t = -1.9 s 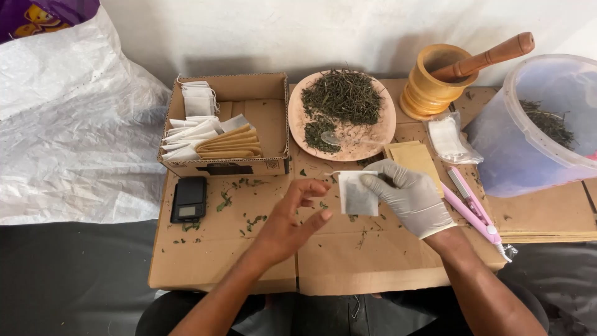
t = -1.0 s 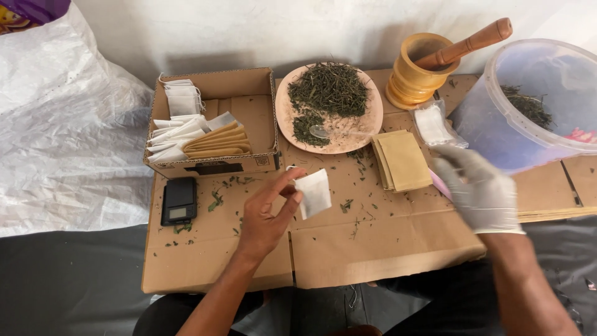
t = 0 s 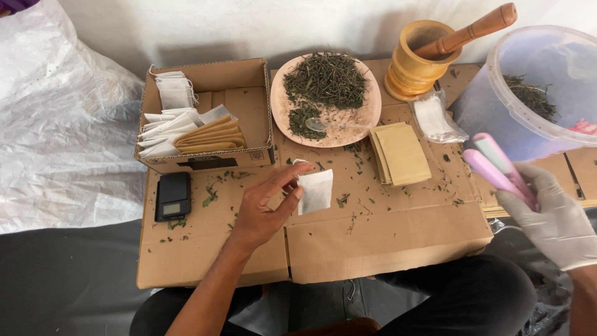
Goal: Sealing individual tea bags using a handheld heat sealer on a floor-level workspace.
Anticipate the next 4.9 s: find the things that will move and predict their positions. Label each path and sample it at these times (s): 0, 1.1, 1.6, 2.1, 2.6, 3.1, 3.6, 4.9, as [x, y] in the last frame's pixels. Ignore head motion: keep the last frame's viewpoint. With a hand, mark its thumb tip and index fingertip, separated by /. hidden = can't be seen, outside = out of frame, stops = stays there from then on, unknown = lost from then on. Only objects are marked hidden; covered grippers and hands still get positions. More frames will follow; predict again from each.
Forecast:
white filled tea bag: [315, 191] [340, 212] [338, 215] [337, 216] [338, 215] [339, 215] hidden hidden
pink handheld heat sealer: [506, 177] [367, 203] [361, 203] [357, 202] [357, 201] [356, 202] [354, 204] [352, 199]
left hand: [301, 194]/[308, 166] [325, 213]/[339, 182] [323, 212]/[340, 181] [322, 212]/[338, 182] [330, 219]/[337, 179] [332, 219]/[334, 181] [330, 223]/[334, 192] [327, 214]/[333, 191]
right hand: [502, 199]/[518, 170] [369, 223]/[364, 188] [366, 222]/[359, 192] [362, 220]/[357, 192] [363, 219]/[358, 193] [362, 220]/[354, 194] [359, 219]/[349, 193] [358, 214]/[351, 191]

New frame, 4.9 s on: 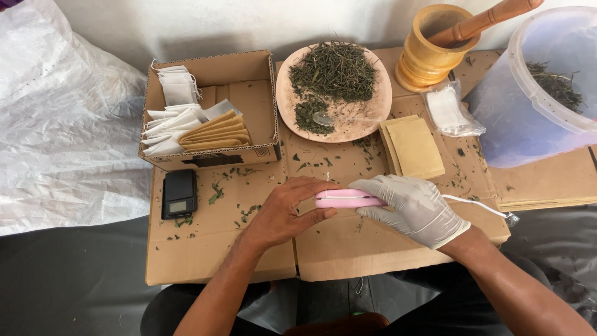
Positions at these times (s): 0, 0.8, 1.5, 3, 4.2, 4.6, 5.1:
pink handheld heat sealer: [358, 199] [357, 187] [364, 173] [362, 169] [361, 167] [366, 165] [369, 162]
left hand: [332, 213]/[339, 189] [336, 198]/[341, 176] [336, 180]/[332, 150] [341, 176]/[341, 168] stops
right hand: [364, 212]/[358, 188] [361, 199]/[354, 176] [364, 185]/[360, 161] [362, 182]/[359, 160] [361, 181]/[359, 158] [362, 179]/[361, 155] [366, 173]/[364, 155]

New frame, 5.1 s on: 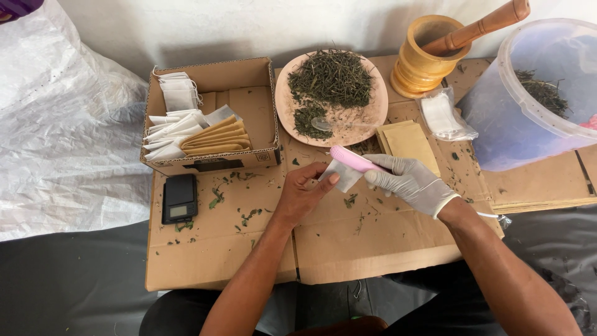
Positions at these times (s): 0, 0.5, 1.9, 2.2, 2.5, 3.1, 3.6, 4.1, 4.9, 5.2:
white filled tea bag: [342, 174] [345, 174] [344, 168] [337, 165] stops
pink handheld heat sealer: [368, 165] [367, 166] [410, 154] [476, 151] [477, 163] [462, 170] [469, 185] stops
left hand: [338, 178]/[339, 175] [331, 173]/[339, 168] [330, 174]/[335, 166] [324, 172]/[329, 162] [324, 173]/[329, 163] [321, 172]/[326, 163] [321, 170]/[328, 163] [321, 167]/[329, 162] [326, 173]/[330, 166] [326, 174]/[330, 166]
right hand: [364, 176]/[362, 158] [366, 175]/[363, 157] [411, 174]/[413, 144] [466, 170]/[480, 144] [464, 180]/[477, 157] [449, 186]/[463, 169] [457, 167]/[458, 159] [343, 176]/[350, 159] [423, 158]/[438, 154] [421, 158]/[437, 154]

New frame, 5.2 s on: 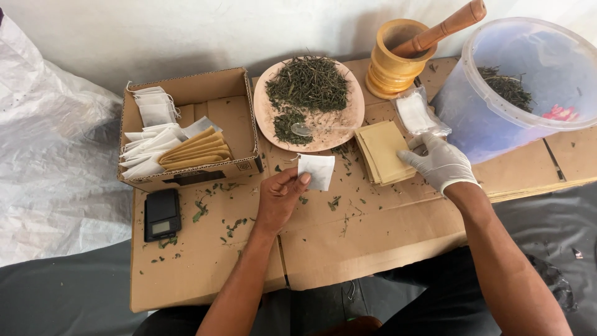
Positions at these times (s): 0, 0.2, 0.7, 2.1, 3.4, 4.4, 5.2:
white filled tea bag: [315, 172] [316, 173] [317, 174] [349, 208] [330, 189] [345, 199] [352, 213]
brown kraft paper sachet: [387, 151] [387, 149] [395, 143] [362, 199] [330, 174] [324, 177] [323, 194]
left hand: [307, 178]/[310, 171] [307, 177]/[311, 171] [308, 181]/[313, 172] [335, 207]/[341, 206] [322, 189]/[327, 185] [307, 174]/[303, 184] [317, 182]/[313, 192]
right hand: [397, 157]/[412, 152] [402, 156]/[412, 150] [418, 147]/[417, 147] [344, 198]/[326, 166] [342, 185]/[330, 187] [339, 182]/[342, 176] [330, 200]/[333, 202]

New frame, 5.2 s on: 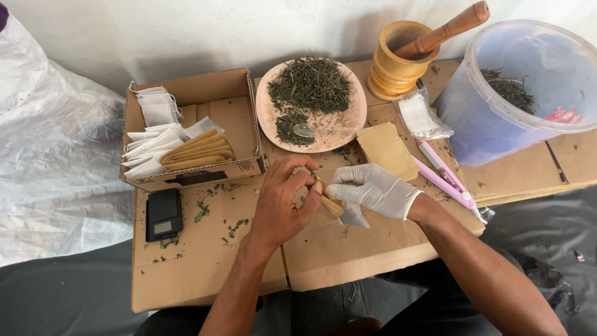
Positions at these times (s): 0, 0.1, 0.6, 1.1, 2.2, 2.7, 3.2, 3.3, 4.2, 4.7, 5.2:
white filled tea bag: [354, 215] [353, 215] [357, 219] [361, 222] [372, 192] [358, 179] [347, 174] [345, 174] [323, 171] [322, 177] hidden
brown kraft paper sachet: [326, 198] [326, 198] [331, 191] [334, 204] [334, 197] [331, 196] [331, 194] [330, 194] [319, 186] stops
left hand: [319, 184]/[315, 194] [320, 182]/[316, 195] [335, 213]/[336, 154] [342, 223]/[350, 167] [345, 216]/[340, 165] [349, 214]/[335, 164] [350, 213]/[328, 161] [351, 213]/[327, 159] [339, 198]/[313, 154] [336, 195]/[316, 161] [334, 192]/[317, 165]
right hand: [332, 201]/[335, 204] [328, 202]/[335, 201] [340, 183]/[351, 183] [339, 211]/[352, 206] [351, 195]/[352, 193] [355, 174]/[353, 160] [340, 172]/[344, 156] [339, 172]/[343, 156] [332, 180]/[325, 155] [329, 185]/[326, 181] [315, 201]/[318, 186]

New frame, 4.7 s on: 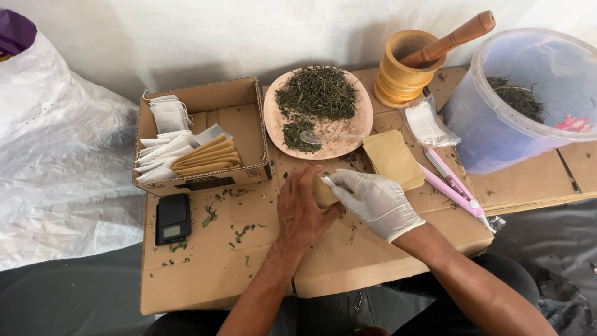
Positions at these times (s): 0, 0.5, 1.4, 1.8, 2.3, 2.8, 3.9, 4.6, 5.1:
brown kraft paper sachet: [325, 191] [323, 189] [338, 205] [338, 211] [337, 212] [337, 208] [328, 201] [330, 203] [330, 210]
left hand: [341, 199]/[321, 165] [339, 196]/[322, 169] [348, 219]/[348, 187] [345, 220]/[358, 200] [349, 223]/[358, 200] [349, 224]/[358, 191] [340, 205]/[346, 181] [325, 187]/[338, 189] [321, 184]/[325, 181]
right hand: [334, 190]/[331, 185] [320, 205]/[323, 191] [360, 204]/[343, 204] [358, 216]/[355, 216] [352, 231]/[362, 223] [345, 221]/[351, 215] [342, 200]/[337, 188] [339, 189]/[343, 189] [338, 186]/[339, 184]

